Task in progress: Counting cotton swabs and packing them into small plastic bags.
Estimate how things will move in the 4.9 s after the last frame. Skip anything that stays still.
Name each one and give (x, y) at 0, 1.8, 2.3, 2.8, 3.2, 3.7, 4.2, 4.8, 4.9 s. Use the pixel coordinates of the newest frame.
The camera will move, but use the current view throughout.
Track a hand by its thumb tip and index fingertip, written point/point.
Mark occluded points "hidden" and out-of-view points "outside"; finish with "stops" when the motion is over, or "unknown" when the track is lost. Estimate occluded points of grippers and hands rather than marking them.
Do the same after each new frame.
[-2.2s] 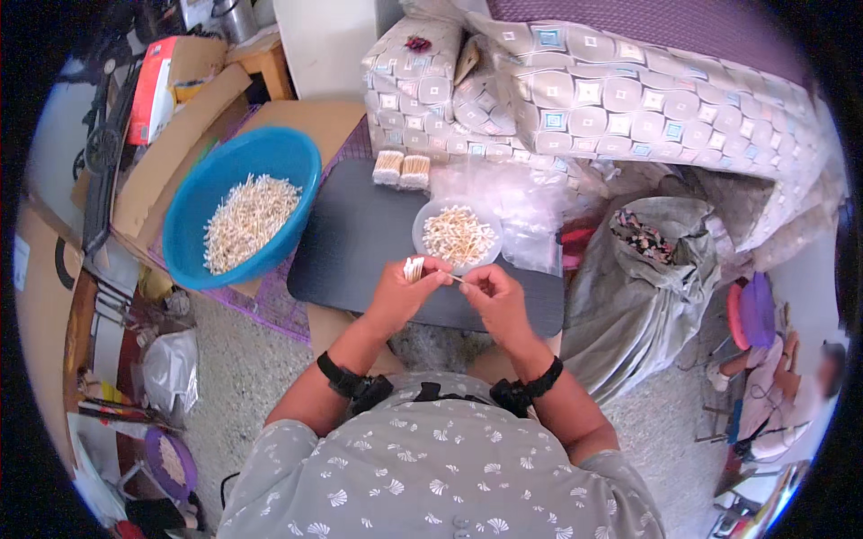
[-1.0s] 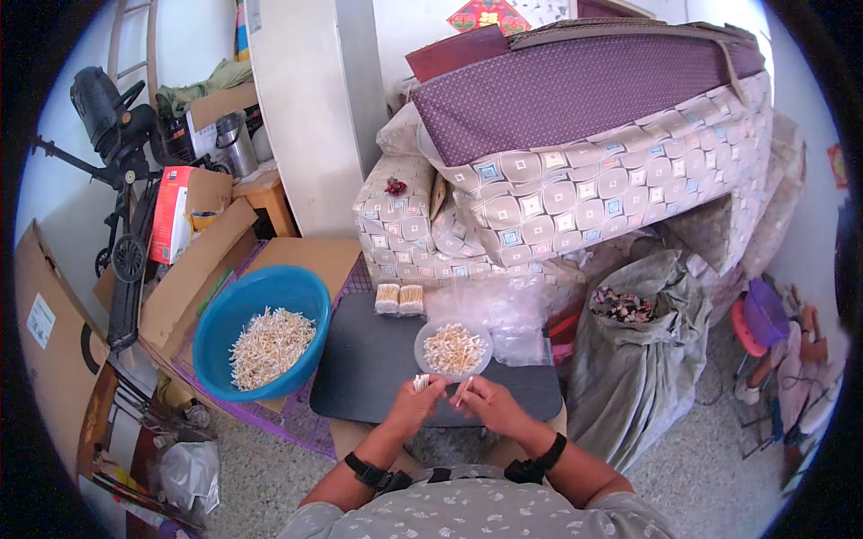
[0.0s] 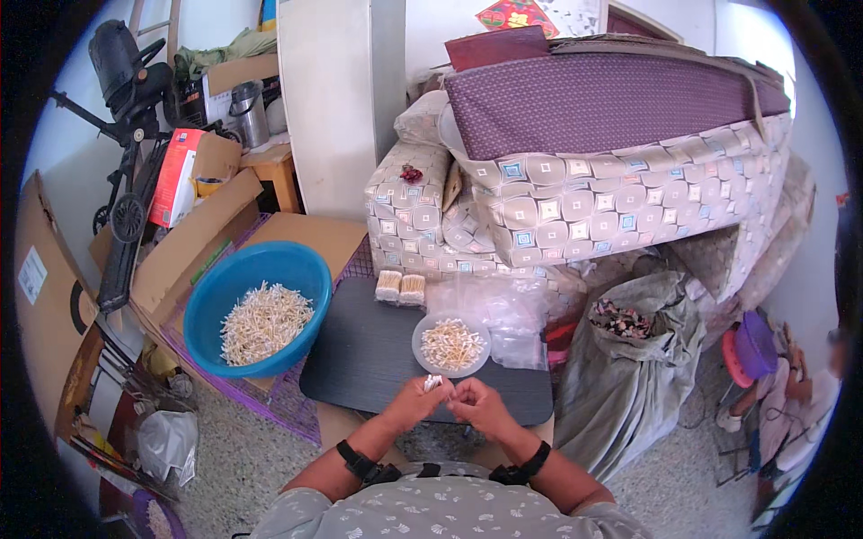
bundle of cotton swabs: (431, 383) (379, 369) stops
left hand: (447, 386)/(449, 397) (390, 367)/(398, 380) (393, 365)/(401, 379) (392, 366)/(401, 377) (394, 368)/(403, 383) stops

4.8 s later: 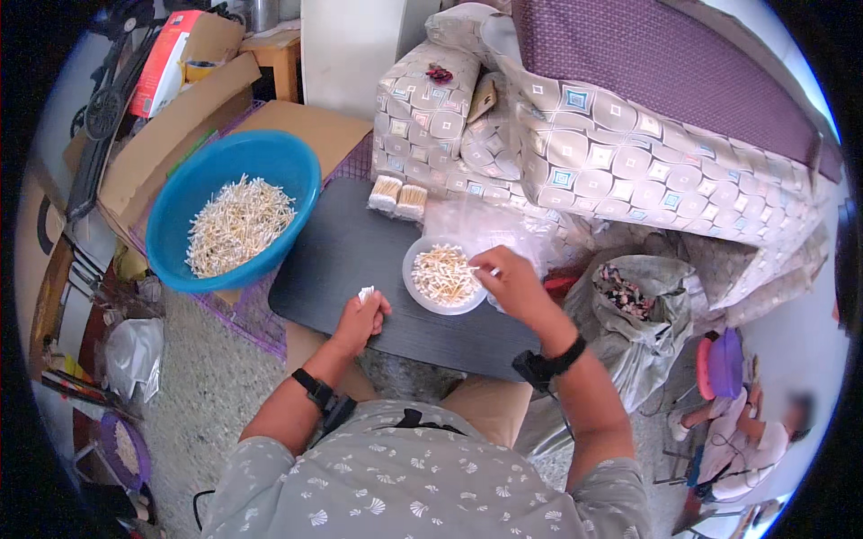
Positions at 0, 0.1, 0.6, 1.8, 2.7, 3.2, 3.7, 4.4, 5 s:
bundle of cotton swabs: (365, 294) (364, 293) (364, 293) (397, 293) (399, 308) (403, 311) (398, 306) (404, 314) (393, 304)
single cotton swab: hidden hidden (457, 270) (433, 313) (429, 320) (446, 319) (437, 331) (429, 323) hidden
left hand: (377, 293)/(384, 310) (377, 292)/(384, 310) (377, 291)/(385, 308) (422, 296)/(429, 298) (427, 316)/(430, 319) (429, 315)/(429, 326) (428, 313)/(430, 318) (431, 324)/(432, 324) (406, 294)/(413, 312)
right hand: (481, 270)/(478, 261) (466, 279)/(464, 271) (452, 274)/(455, 270) (431, 327)/(430, 330) (435, 335)/(434, 335) (449, 324)/(452, 323) (439, 335)/(440, 336) (435, 341)/(439, 341) (428, 341)/(434, 332)

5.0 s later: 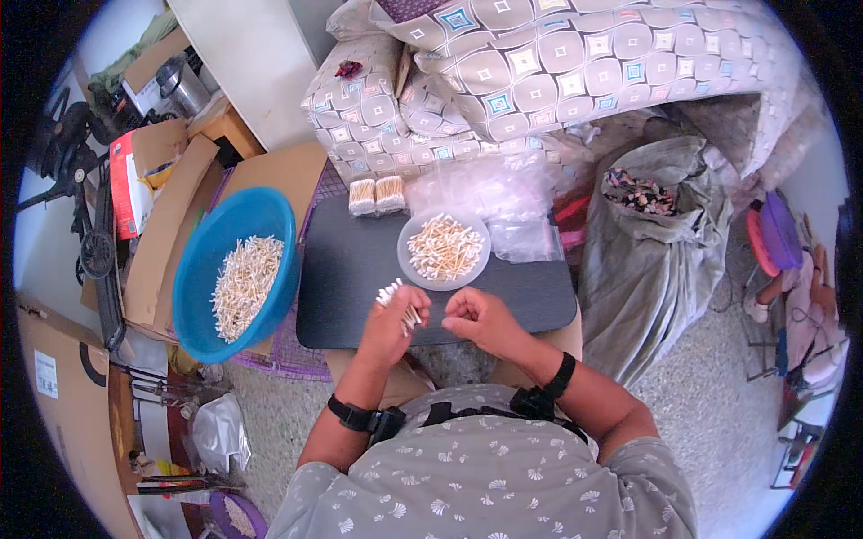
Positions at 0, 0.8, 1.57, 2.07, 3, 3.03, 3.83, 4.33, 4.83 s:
bundle of cotton swabs: (396, 300) (379, 288) (376, 285) (385, 280) (405, 305) (408, 306) (407, 307) (413, 309) (423, 309)
single cotton swab: hidden hidden (475, 230) (436, 281) (457, 295) (457, 295) (441, 312) (446, 314) (448, 321)
left hand: (406, 286)/(419, 300) (387, 283)/(392, 282) (384, 278)/(390, 275) (412, 278)/(420, 266) (432, 303)/(439, 300) (435, 304)/(441, 302) (438, 308)/(444, 306) (445, 310)/(449, 307) (445, 306)/(451, 312)
right hand: (446, 323)/(451, 312) (468, 237)/(466, 229) (484, 232)/(486, 229) (452, 288)/(450, 288) (454, 302)/(452, 296) (453, 303)/(451, 297) (447, 324)/(451, 324) (453, 326)/(457, 322) (451, 330)/(458, 314)

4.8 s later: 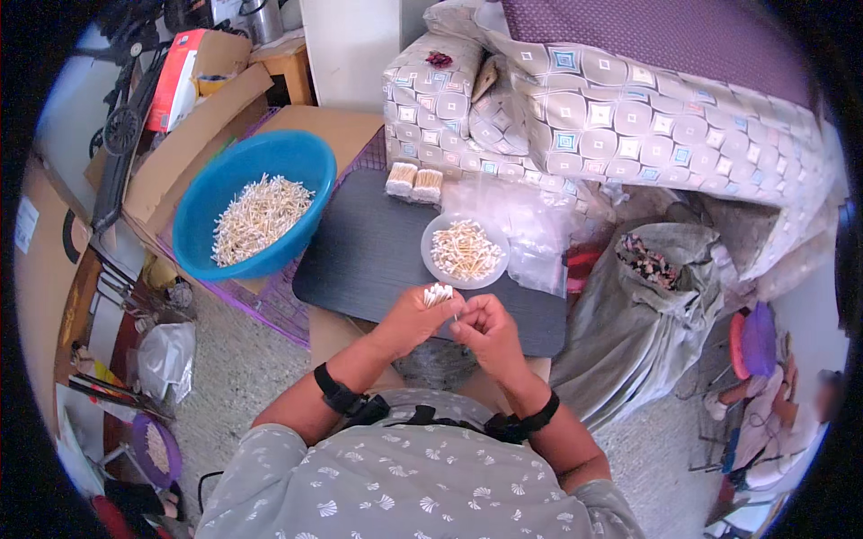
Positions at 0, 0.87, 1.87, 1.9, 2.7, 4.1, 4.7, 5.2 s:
bundle of cotton swabs: (437, 295) (402, 261) (406, 264) (411, 266) (432, 284) (428, 286) (428, 290) (440, 294)
single cotton swab: hidden (491, 262) (498, 270) (496, 273) (467, 293) (461, 307) (455, 301) (454, 316)
left hand: (458, 299)/(461, 307) (411, 262)/(414, 267) (426, 268)/(429, 266) (434, 271)/(440, 269) (458, 295)/(462, 287) (457, 295)/(460, 294) (455, 299)/(456, 301) (458, 300)/(458, 313)
right hand: (454, 324)/(465, 311) (490, 268)/(492, 257) (504, 266)/(503, 262) (503, 270)/(501, 267) (477, 304)/(478, 302) (463, 315)/(464, 313) (458, 320)/(461, 319) (451, 325)/(464, 314)

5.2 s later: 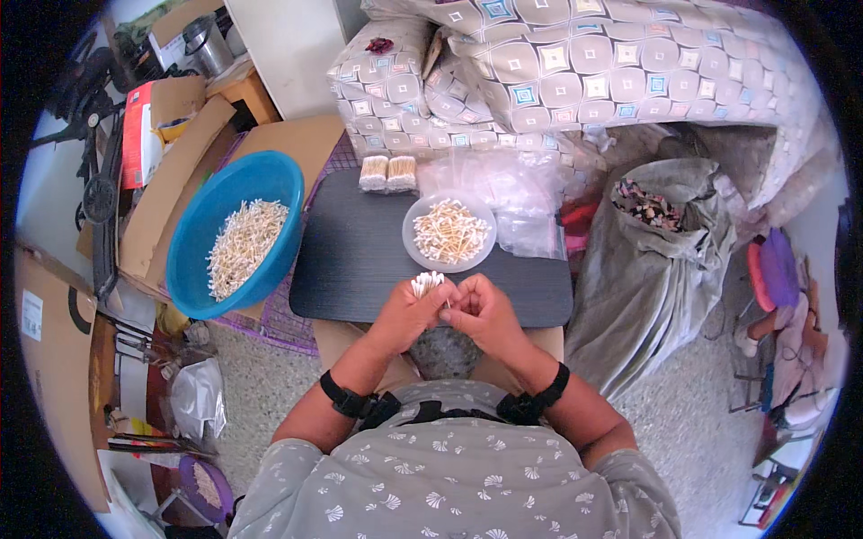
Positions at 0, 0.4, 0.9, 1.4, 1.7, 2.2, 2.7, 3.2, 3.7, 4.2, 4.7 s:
bundle of cotton swabs: (426, 284) (430, 290) (440, 312) (441, 323) (455, 330) (465, 313) (460, 275) (459, 280) (461, 291) (460, 282) (465, 296)
left hand: (446, 287)/(449, 300) (440, 280)/(451, 297) (463, 327)/(464, 331) (467, 347)/(467, 342) (464, 356)/(460, 345) (479, 327)/(481, 322) (460, 281)/(466, 293) (457, 286)/(465, 297) (466, 297)/(466, 308) (461, 290)/(469, 292) (462, 306)/(470, 313)
right hand: (445, 314)/(457, 299) (469, 286)/(465, 253) (444, 335)/(429, 284) (453, 345)/(440, 306) (448, 345)/(443, 324) (473, 309)/(473, 304) (485, 263)/(476, 242) (470, 293)/(464, 254) (469, 294)/(468, 285) (462, 303)/(462, 254) (471, 309)/(462, 273)

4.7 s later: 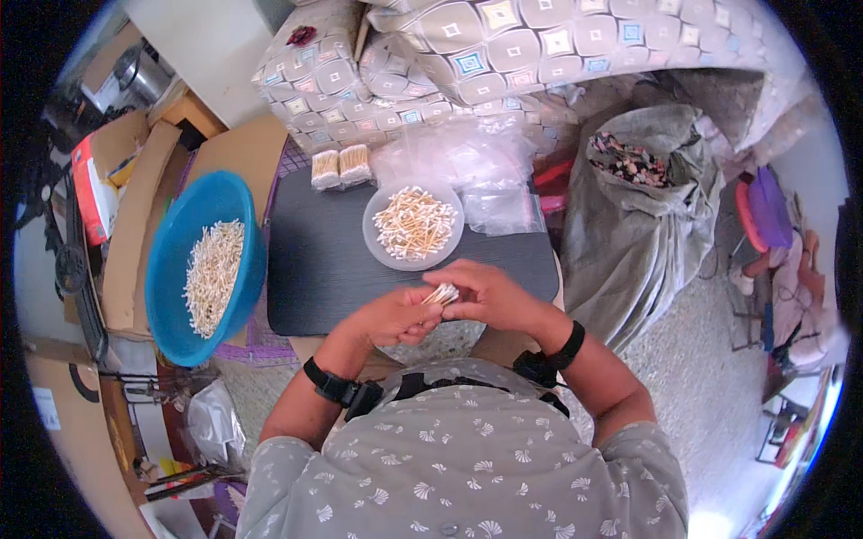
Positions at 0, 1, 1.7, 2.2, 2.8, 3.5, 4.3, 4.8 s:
bundle of cotton swabs: (440, 295) (480, 283) (471, 296) (470, 297) (471, 298) (435, 292) stops
small clear plastic bag: hidden hidden hidden (497, 208) (490, 195) (368, 290) (366, 301) (369, 302)
left hand: (439, 305)/(448, 309) (471, 284)/(474, 303) (484, 227)/(488, 215) (493, 212)/(495, 197) (484, 190)/(479, 187) (352, 298)/(348, 300) (370, 270)/(371, 264) (373, 267)/(374, 262)
right hand: (448, 309)/(432, 272) (478, 288)/(471, 285) (484, 290)/(478, 287) (482, 294)/(476, 289) (482, 298)/(476, 293) (450, 287)/(444, 283) stops

